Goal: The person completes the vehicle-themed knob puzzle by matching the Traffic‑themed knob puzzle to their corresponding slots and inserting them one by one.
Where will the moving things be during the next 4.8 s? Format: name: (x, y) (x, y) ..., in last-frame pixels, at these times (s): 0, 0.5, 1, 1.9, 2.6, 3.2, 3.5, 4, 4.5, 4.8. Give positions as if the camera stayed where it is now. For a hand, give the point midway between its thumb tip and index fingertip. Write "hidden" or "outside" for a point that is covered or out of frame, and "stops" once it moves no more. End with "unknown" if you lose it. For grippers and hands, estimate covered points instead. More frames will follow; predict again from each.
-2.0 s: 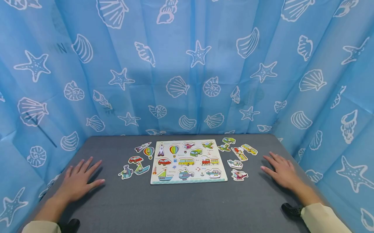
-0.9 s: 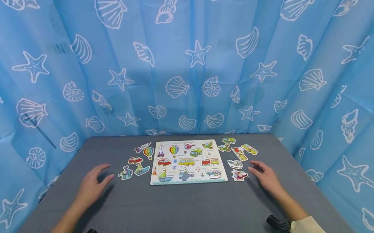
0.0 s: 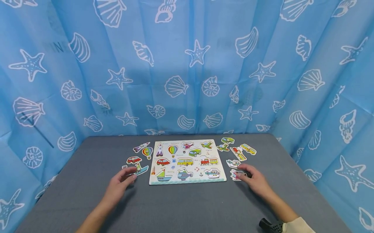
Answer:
red helicopter puzzle piece: (236, 175) (236, 175) (236, 175) (235, 176) (224, 160) (214, 152) (209, 151) (203, 149) (196, 148) (191, 147)
left hand: (139, 171) (153, 173) (160, 174) stops
right hand: (241, 171) (239, 175) (239, 176) (239, 177) (230, 161) (218, 152) (214, 151) (207, 149) (201, 149) (197, 148)

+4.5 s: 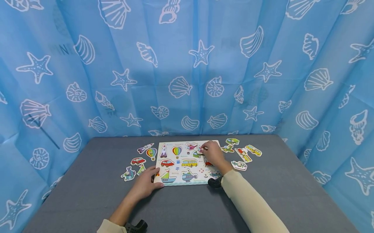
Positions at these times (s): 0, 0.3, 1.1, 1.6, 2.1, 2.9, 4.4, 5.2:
red helicopter puzzle piece: (200, 150) (196, 148) (193, 149) (191, 148) stops
right hand: (205, 150) (202, 149) (198, 150) (196, 147) (195, 146) (197, 147) (225, 157) (236, 163)

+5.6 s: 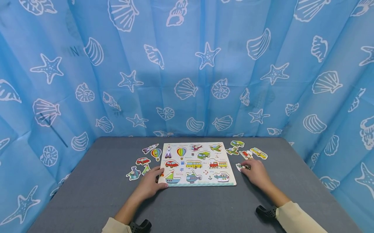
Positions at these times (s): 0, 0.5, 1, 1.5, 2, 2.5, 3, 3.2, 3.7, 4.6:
white ship puzzle piece: (241, 167) (241, 168) (239, 168) (233, 172) (226, 176) (220, 177) stops
right hand: (245, 168) (246, 168) (244, 169) (238, 172) (231, 175) (225, 177) (223, 178) (223, 178) (222, 177) (230, 155)

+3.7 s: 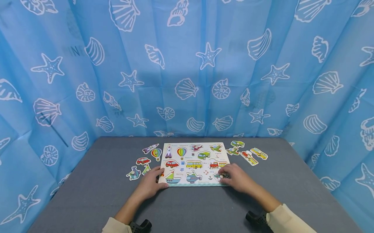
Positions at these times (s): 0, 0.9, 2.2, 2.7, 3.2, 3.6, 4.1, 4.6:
green airplane puzzle piece: (233, 151) (233, 151) (232, 151) (232, 151) (231, 148) (224, 146) (217, 148) (215, 148)
right hand: (223, 178) (231, 155) (237, 150) (237, 150) (237, 147) (230, 145) (221, 147) (220, 147)

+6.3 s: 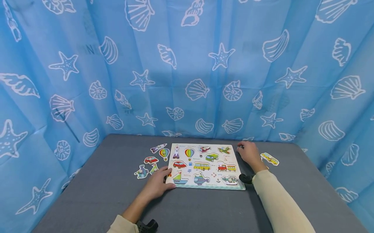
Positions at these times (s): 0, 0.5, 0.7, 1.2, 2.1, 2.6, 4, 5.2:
green van puzzle piece: (248, 147) (248, 147) (248, 147) (247, 149) (247, 151) (242, 152) (224, 155) (211, 157)
right hand: (241, 146) (250, 147) (251, 147) (253, 148) (252, 151) (248, 151) (227, 155) (215, 157)

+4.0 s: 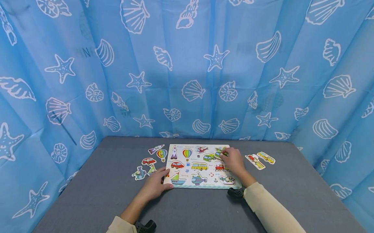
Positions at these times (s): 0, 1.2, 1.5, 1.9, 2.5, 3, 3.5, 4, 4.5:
green van puzzle piece: (221, 155) (208, 157) stops
right hand: (224, 154) (212, 157) (212, 157) (211, 157) (216, 157) (226, 163) (240, 166) (252, 162) (256, 161)

